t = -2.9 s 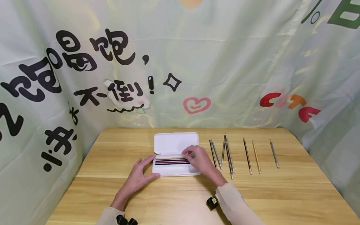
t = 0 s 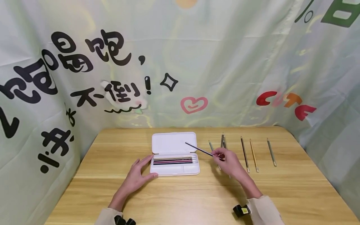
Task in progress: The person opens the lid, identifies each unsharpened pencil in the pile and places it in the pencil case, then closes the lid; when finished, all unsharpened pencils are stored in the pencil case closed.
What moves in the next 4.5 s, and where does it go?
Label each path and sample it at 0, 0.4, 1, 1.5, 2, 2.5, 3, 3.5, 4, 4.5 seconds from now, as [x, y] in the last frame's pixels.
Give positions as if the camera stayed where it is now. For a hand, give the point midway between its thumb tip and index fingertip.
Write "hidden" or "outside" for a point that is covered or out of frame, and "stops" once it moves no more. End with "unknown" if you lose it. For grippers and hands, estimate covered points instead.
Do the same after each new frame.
white hinged pencil case: [175, 154] [175, 154] [175, 154] [175, 154] [175, 154] [175, 154] [174, 155] [174, 162] stops
dark unsharpened pencil: [204, 151] [194, 152] [174, 158] [174, 160] hidden hidden hidden hidden hidden hidden
right hand: [216, 157] [205, 156] [185, 159] [185, 160] [194, 143] [199, 134] [200, 136] [199, 149] [199, 159] [198, 161]

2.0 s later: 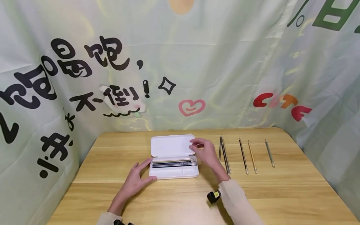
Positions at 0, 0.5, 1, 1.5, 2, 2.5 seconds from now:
white hinged pencil case: [173, 157] [174, 157] [173, 158] [174, 165] stops
right hand: [192, 145] [197, 136] [198, 139] [197, 151] [198, 161] [197, 164]

